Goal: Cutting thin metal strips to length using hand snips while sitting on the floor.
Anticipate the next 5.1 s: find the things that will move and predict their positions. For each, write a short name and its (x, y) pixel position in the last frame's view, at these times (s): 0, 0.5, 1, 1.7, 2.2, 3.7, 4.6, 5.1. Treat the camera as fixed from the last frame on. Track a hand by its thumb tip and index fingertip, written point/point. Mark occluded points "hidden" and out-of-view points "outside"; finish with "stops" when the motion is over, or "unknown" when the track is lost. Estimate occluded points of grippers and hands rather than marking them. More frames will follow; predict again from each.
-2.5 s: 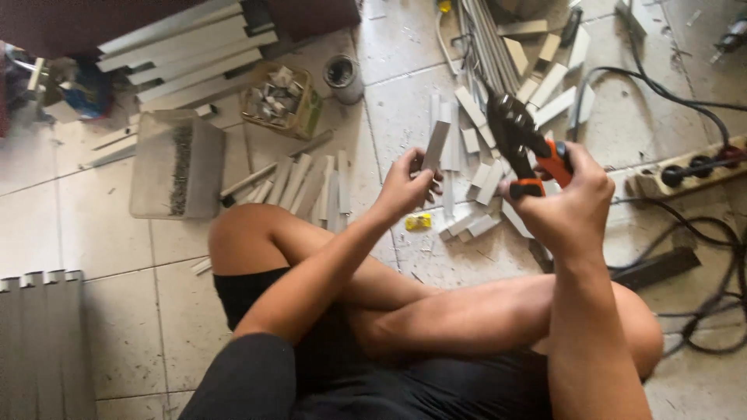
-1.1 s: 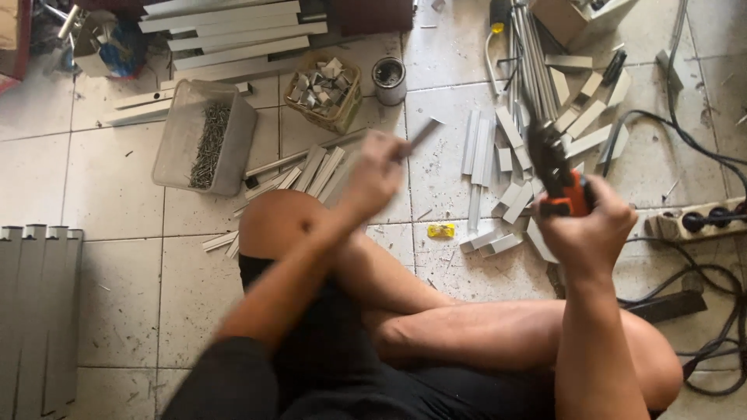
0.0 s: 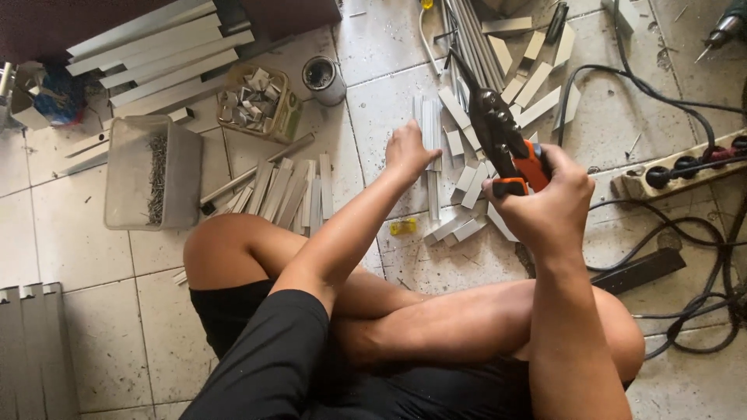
black and orange hand snips: (498, 131) (494, 132) (459, 167) (461, 169) (459, 171) (507, 125) (464, 162) (463, 169)
short aluminium strip: (418, 123) (414, 130) (379, 167) (380, 173) (378, 175) hidden hidden hidden
short aluminium strip: hidden hidden hidden hidden hidden (423, 127) (382, 166) (380, 173)
left hand: (442, 150)/(418, 144) (411, 150)/(407, 144) (381, 199)/(378, 191) (378, 202)/(383, 191) (376, 201)/(380, 192) (432, 131)/(415, 129) (377, 169)/(411, 192) (378, 177)/(408, 197)
right hand: (498, 184)/(520, 154) (501, 190)/(517, 160) (463, 209)/(492, 179) (462, 212)/(491, 171) (463, 212)/(485, 173) (502, 185)/(524, 155) (476, 204)/(505, 165) (462, 206)/(488, 169)

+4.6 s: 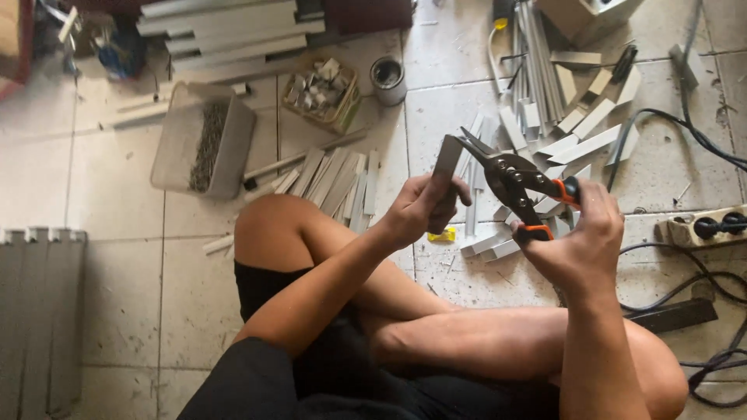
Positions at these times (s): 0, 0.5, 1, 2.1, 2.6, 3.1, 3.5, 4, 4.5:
black and orange hand snips: (516, 182) (513, 188) (553, 156) (535, 156) (534, 152) (536, 154) (543, 162) (545, 164) (543, 154)
short aluminium strip: (442, 173) (438, 179) (412, 131) hidden hidden hidden hidden hidden hidden
short aluminium strip: hidden hidden (471, 137) (471, 137) (471, 131) (453, 137) (453, 152) (452, 153) (437, 141)
left hand: (439, 175)/(465, 202) (438, 182)/(461, 206) (411, 139)/(428, 137) (389, 136)/(387, 135) (456, 153)/(450, 149) (444, 172)/(442, 159) (458, 197)/(460, 181) (451, 198)/(458, 184) (436, 179)/(443, 164)
right hand: (522, 224)/(557, 192) (507, 224)/(539, 192) (550, 200)/(571, 191) (540, 207)/(560, 180) (535, 206)/(554, 182) (535, 207)/(556, 181) (530, 204)/(574, 170) (540, 205)/(581, 171) (546, 196)/(567, 178)

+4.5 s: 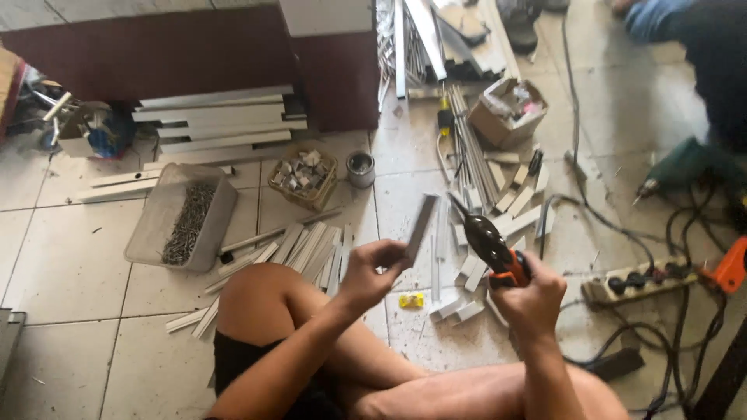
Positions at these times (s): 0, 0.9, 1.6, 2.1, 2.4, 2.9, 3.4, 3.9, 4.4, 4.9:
black and orange hand snips: (488, 243) (518, 228) (506, 230) (472, 246) (457, 256) (458, 255) (471, 244) (487, 235) (487, 233) (479, 237)
short aluminium strip: (442, 228) (442, 228) (432, 228) (404, 244) (394, 247) (390, 244) (297, 249) hidden hidden hidden
narrow aluminium channel strip: (435, 272) (435, 272) (435, 272) (435, 272) (435, 272) (435, 272) (435, 272) (435, 272) (426, 264) (418, 272)
left hand: (409, 263)/(415, 251) (409, 262)/(399, 253) (426, 245)/(421, 242) (410, 282)/(410, 263) (404, 287)/(405, 266) (391, 274)/(399, 254) (277, 261)/(274, 259) (422, 267)/(403, 257) (425, 271)/(412, 257) (418, 270)/(424, 239)
right hand: (496, 275)/(508, 260) (508, 259)/(526, 250) (493, 265)/(514, 253) (471, 282)/(494, 258) (458, 286)/(477, 262) (468, 284)/(479, 271) (480, 282)/(491, 271) (486, 271)/(500, 260) (482, 270)/(500, 258) (474, 278)/(492, 268)

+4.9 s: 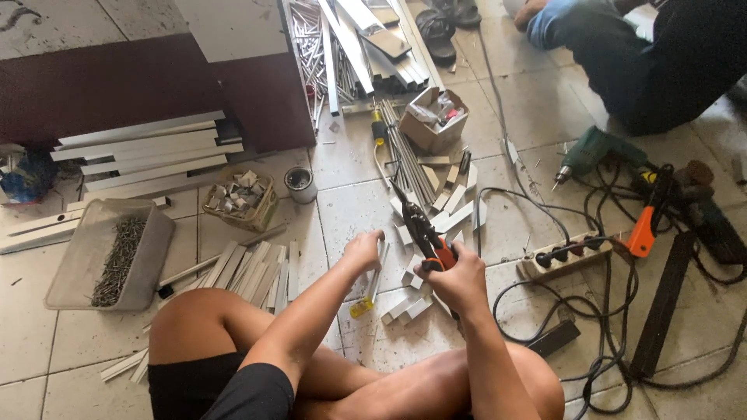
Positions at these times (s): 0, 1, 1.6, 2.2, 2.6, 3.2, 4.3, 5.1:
black and orange hand snips: (423, 231) (392, 262) (385, 276) (383, 278) (384, 281) (385, 280) (400, 252) (393, 254)
narrow aluminium channel strip: (377, 272) (320, 261) (291, 256) (292, 264) (297, 266) (299, 265) (295, 266) (256, 224)
left hand: (379, 270)/(382, 239) (333, 257)/(339, 246) (315, 255)/(320, 247) (317, 265)/(325, 256) (318, 268)/(330, 258) (320, 268)/(332, 259) (305, 250)/(306, 241) (269, 233)/(272, 225)
right hand: (421, 270)/(438, 259) (397, 286)/(415, 254) (396, 287)/(397, 265) (387, 292)/(397, 259) (389, 297)/(397, 258) (388, 297)/(396, 258) (399, 285)/(407, 270) (396, 286)/(406, 271)

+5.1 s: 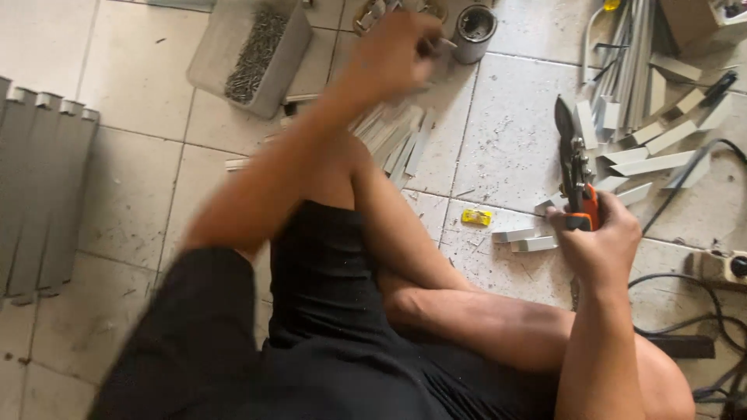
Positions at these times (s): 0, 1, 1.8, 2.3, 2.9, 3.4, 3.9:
black and orange hand snips: (577, 170) (565, 185) (542, 177) (549, 181) (556, 179) (562, 177) (562, 174)
left hand: (428, 66)/(438, 55) (312, 127)/(314, 90) (347, 214)/(346, 184) unknown
right hand: (555, 213)/(579, 199) (539, 208)/(563, 215) (524, 195)/(572, 190) (521, 200)/(566, 179) (517, 200)/(554, 177) (523, 205)/(556, 182) (522, 202)/(547, 185)

